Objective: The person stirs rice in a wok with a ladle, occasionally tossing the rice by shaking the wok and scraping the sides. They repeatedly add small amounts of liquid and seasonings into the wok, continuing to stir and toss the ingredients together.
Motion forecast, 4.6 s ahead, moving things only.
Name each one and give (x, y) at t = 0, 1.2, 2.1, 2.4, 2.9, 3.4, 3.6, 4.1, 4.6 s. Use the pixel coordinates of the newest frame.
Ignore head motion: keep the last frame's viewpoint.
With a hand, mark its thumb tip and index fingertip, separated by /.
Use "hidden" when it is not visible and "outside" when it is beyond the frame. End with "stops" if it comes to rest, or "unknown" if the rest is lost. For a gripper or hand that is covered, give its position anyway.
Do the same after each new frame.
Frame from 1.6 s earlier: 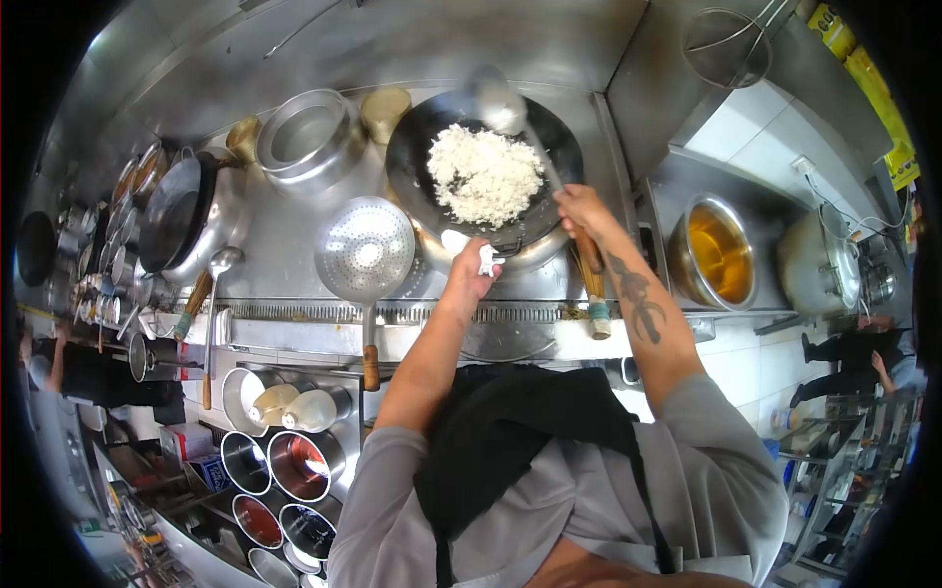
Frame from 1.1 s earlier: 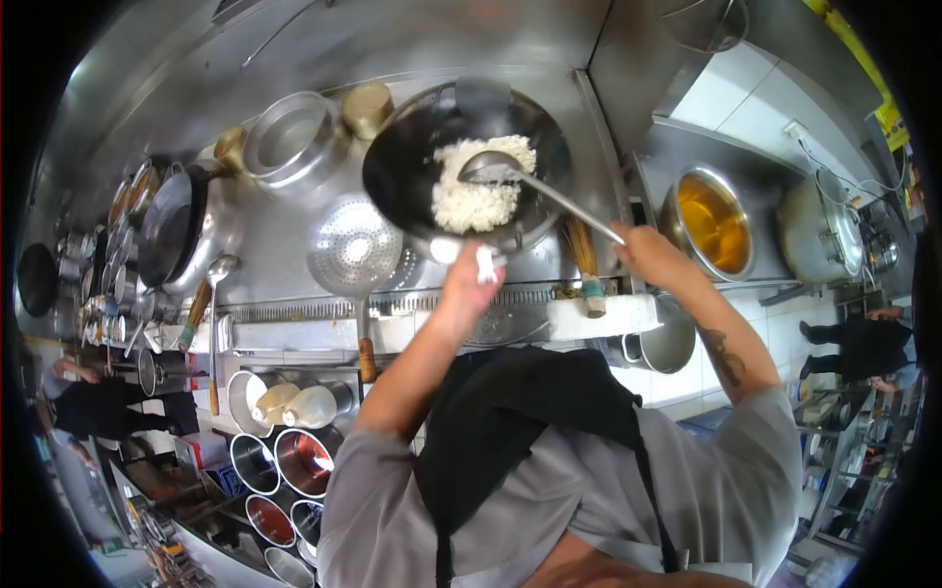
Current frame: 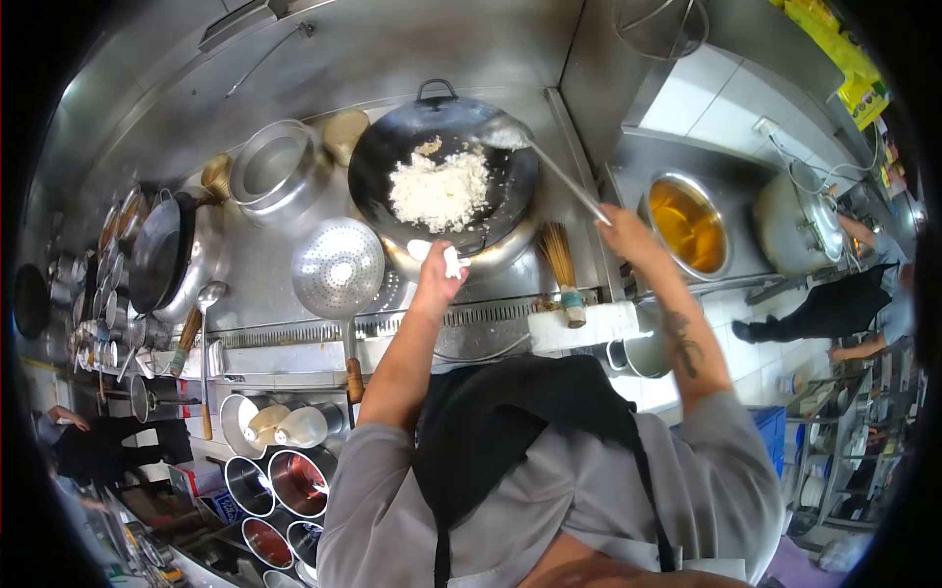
black wok: (445, 173) (439, 177) (437, 174) (439, 176) (445, 213) (447, 180) (441, 175) stops
long metal ladle: (565, 179) (482, 215) (468, 179) (496, 226) (516, 245) (533, 203) (548, 176) (498, 200) (505, 205)
white cloth: (439, 257) (436, 258) (434, 257) (435, 257) (452, 298) (440, 267) (439, 256) stops
left hand: (447, 242)/(449, 245) (447, 243)/(453, 244) (449, 241)/(451, 244) (447, 242)/(448, 244) (455, 270)/(460, 269) (447, 255)/(448, 258) (448, 244)/(449, 245) stops
right hand: (596, 225)/(598, 208) (533, 265)/(531, 245) (488, 207)/(489, 213) (549, 256)/(549, 251) (601, 276)/(594, 261) (594, 252)/(595, 233) (564, 223)/(566, 219) (531, 241)/(525, 238) (539, 243)/(537, 239)

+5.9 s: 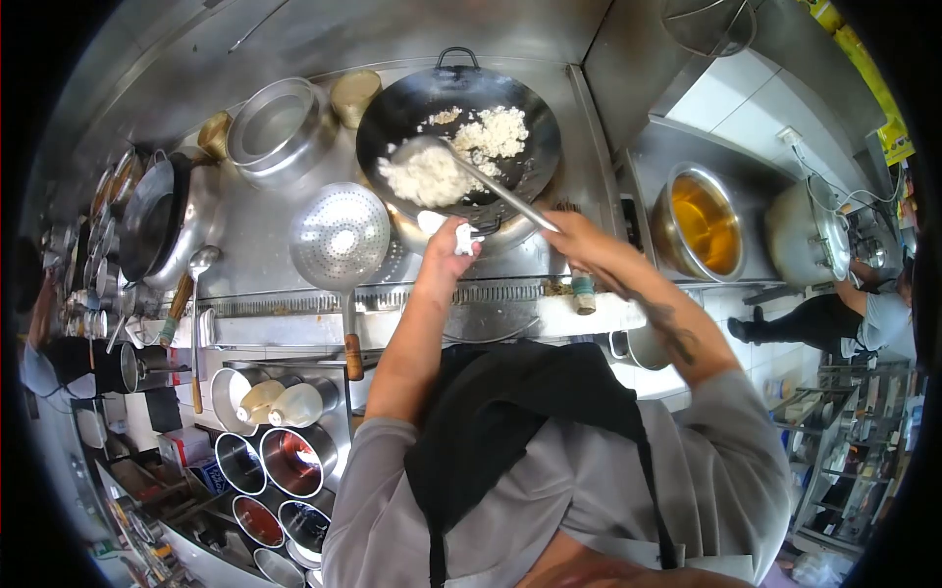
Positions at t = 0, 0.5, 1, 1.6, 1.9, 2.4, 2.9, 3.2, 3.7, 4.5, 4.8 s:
long metal ladle: (500, 193) (556, 175) (541, 187) (533, 156) (535, 186) (553, 202) (558, 215) (559, 214) (559, 213) (535, 190) (541, 191)
white cloth: (453, 232) (455, 233) (452, 236) (397, 311) (415, 317) (407, 323) stops
heap of white rice: (450, 162) (470, 167) (464, 172) stops
left hand: (462, 218)/(464, 219) (462, 220)/(465, 221) (453, 217)/(460, 222) (417, 321)/(397, 307) (421, 334)/(388, 307) (399, 200)/(394, 192) (431, 165)/(428, 161) (436, 167)/(434, 157) (415, 139)/(412, 137) (323, 241)/(321, 239) (369, 263)/(367, 263)
right hand: (543, 233)/(538, 221) (605, 237)/(605, 215) (575, 238)/(572, 229) (572, 214)/(571, 202) (569, 218)/(563, 221) (583, 256)/(579, 244) (577, 266)/(571, 262) (580, 264)/(572, 259) (580, 264)/(573, 257) (573, 243)/(568, 239) (583, 221)/(578, 212)

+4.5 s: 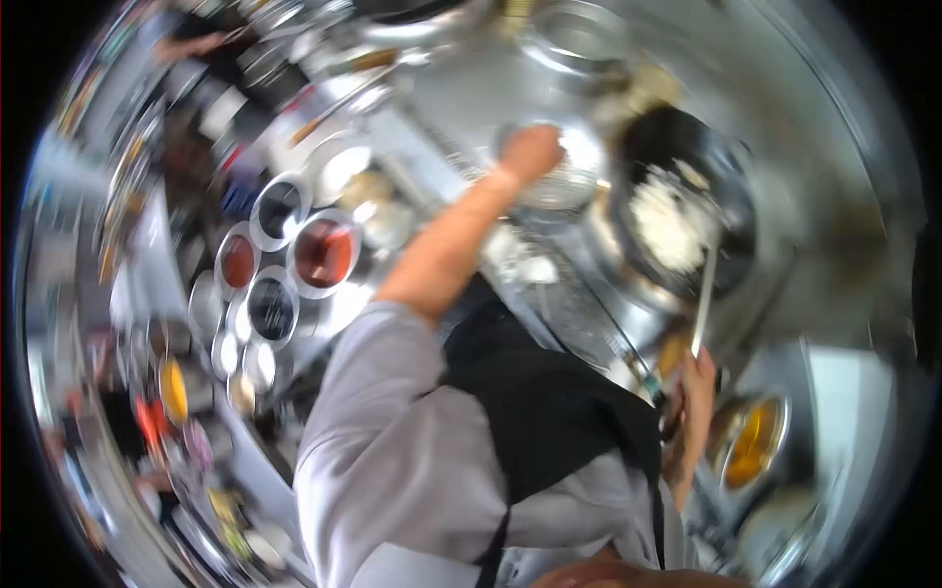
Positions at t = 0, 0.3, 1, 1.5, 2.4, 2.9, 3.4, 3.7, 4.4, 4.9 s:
black wok: (684, 203) (684, 203) (684, 203) (684, 203) (680, 216) (685, 224) (688, 203) stops
long metal ladle: (706, 294) (707, 299) (734, 299) (715, 291) (714, 313) (722, 313) (756, 313) (715, 281) (711, 295) (714, 263)
white cloth: (527, 263) (527, 262) (528, 259) (582, 249) (635, 280) (632, 292) (636, 255) stops
heap of white rice: (668, 220) (668, 220) (668, 220) (672, 224) (680, 241) (694, 228) (678, 210) (682, 210) stops
left hand: (554, 150)/(553, 146) (571, 203)/(568, 201) (527, 290)/(525, 245) (591, 232)/(598, 246) (650, 277)/(651, 278) (640, 293)/(643, 297) (650, 254)/(648, 256) stops
right hand: (689, 354)/(687, 348) (707, 349)/(709, 339) (728, 349)/(728, 345) (712, 323)/(705, 322) (715, 391)/(721, 380) (722, 385)/(725, 382) (737, 373)/(744, 367) (700, 326)/(700, 319) (703, 359)/(712, 348) (701, 319)/(704, 315)

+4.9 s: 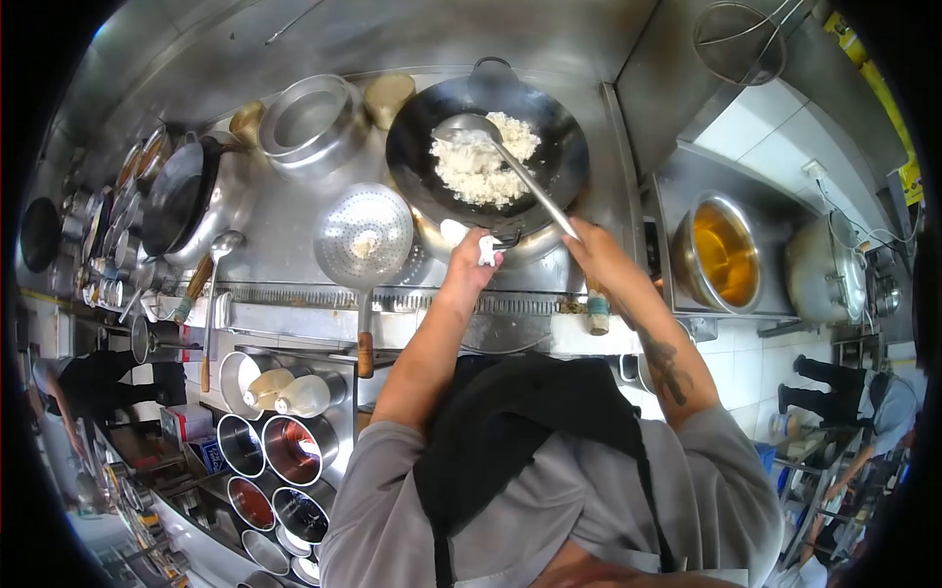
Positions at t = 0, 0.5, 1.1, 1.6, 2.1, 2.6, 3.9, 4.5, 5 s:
black wok: (487, 156) (487, 154) (486, 158) (483, 176) (499, 184) (495, 188) (491, 204) (499, 211) (495, 194)
long metal ladle: (533, 187) (537, 199) (525, 187) (546, 225) (577, 210) (589, 234) (579, 212) (583, 212) (569, 215)
white cloth: (474, 243) (474, 242) (474, 243) (476, 264) (493, 283) (491, 270) (497, 298) (487, 328) (488, 317)
heap of white rice: (484, 162) (485, 161) (483, 161) (486, 179) (505, 199) (496, 196) (514, 202) (508, 127) (498, 141)
left hand: (486, 230)/(486, 232) (485, 231)/(486, 232) (487, 230)/(487, 230) (487, 250)/(489, 251) (511, 285)/(515, 283) (500, 263)/(508, 264) (506, 268)/(511, 268) (499, 310)/(503, 317) (496, 294)/(499, 299)
right hand: (565, 237)/(568, 228) (569, 240)/(571, 232) (551, 228)/(556, 222) (594, 274)/(595, 260) (628, 254)/(624, 242) (648, 274)/(643, 259) (629, 255)/(627, 237) (640, 267)/(638, 244) (626, 267)/(625, 252)

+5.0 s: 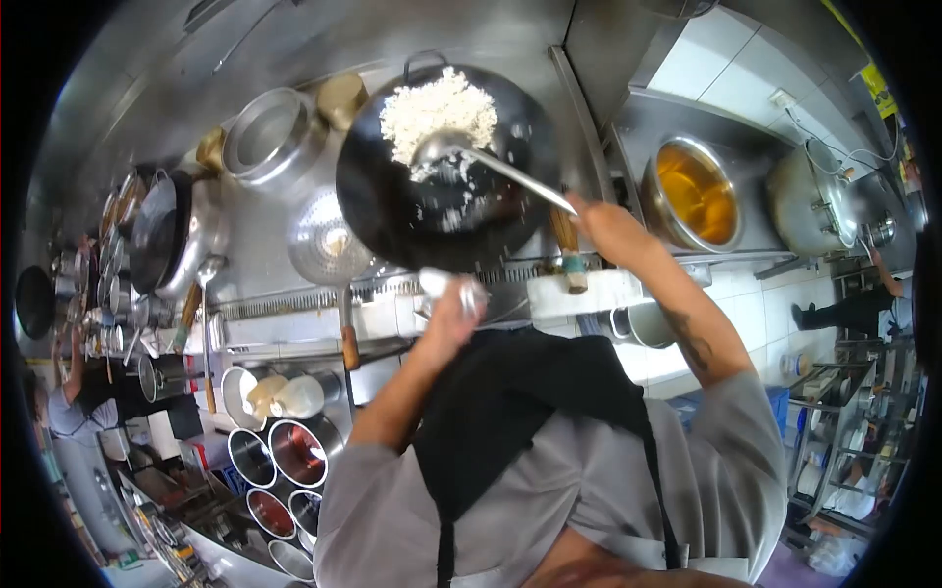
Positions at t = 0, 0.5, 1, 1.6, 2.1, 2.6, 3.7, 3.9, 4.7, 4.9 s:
black wok: (449, 171) (435, 138) (433, 158) (447, 172) (433, 136) (429, 132) (440, 164) (429, 139) (421, 134) (421, 136)
long metal ladle: (515, 175) (530, 131) (531, 177) (528, 174) (510, 153) (487, 155) (535, 153) (536, 125) (446, 168) (491, 188)
white cloth: (456, 290) (434, 221) (446, 244) (451, 295) (430, 220) (432, 219) (438, 271) (429, 220) stops
heap of white rice: (437, 118) (442, 146) (461, 173) (453, 108) (428, 145) (426, 144) (432, 128) (436, 160) (408, 157) (418, 171)
left hand: (461, 267)/(464, 271) (442, 207)/(441, 207) (454, 221)/(458, 221) (457, 272)/(461, 276) (438, 205)/(439, 206) (441, 206)/(440, 207) (444, 257)/(445, 260) (437, 207)/(438, 208) stops
right hand: (583, 217)/(581, 202) (552, 167)/(555, 167) (592, 213)/(588, 193) (592, 221)/(594, 211) (565, 221)/(568, 193) (522, 196)/(521, 191) (601, 224)/(602, 193) (582, 209)/(588, 184) (479, 206)/(480, 208) (546, 230)/(544, 219)

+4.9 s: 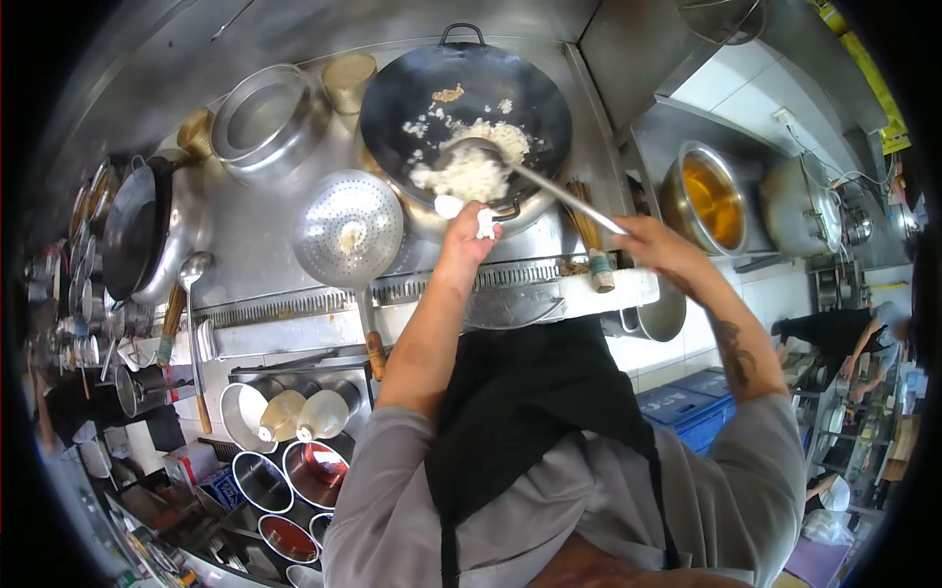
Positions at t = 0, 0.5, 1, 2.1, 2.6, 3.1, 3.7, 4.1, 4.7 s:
black wok: (465, 126) (479, 174) (474, 131) (468, 127) (470, 127) (481, 145) (482, 147) (471, 127) (471, 128)
long metal ladle: (553, 190) (580, 220) (628, 167) (546, 168) (536, 171) (584, 199) (607, 176) (544, 165) (574, 175)
white cloth: (471, 216) (489, 274) (472, 221) (470, 215) (472, 216) (482, 232) (478, 247) (469, 217) (456, 268)
heap of white rice: (474, 165) (498, 153) (477, 147) (475, 151) (478, 150) (493, 185) (500, 133) (479, 149) (482, 148)
left hand: (482, 204)/(483, 205) (499, 242)/(500, 243) (480, 209)/(480, 210) (481, 202)/(479, 204) (482, 200)/(480, 203) (496, 224)/(500, 225) (487, 237)/(490, 241) (478, 200)/(479, 205) (433, 244)/(459, 249)
right hand: (612, 237)/(603, 225) (664, 272)/(648, 254) (671, 225)/(668, 203) (592, 213)/(583, 204) (590, 218)/(585, 214) (666, 251)/(654, 233) (669, 228)/(662, 203) (578, 208)/(571, 205) (626, 237)/(621, 214)

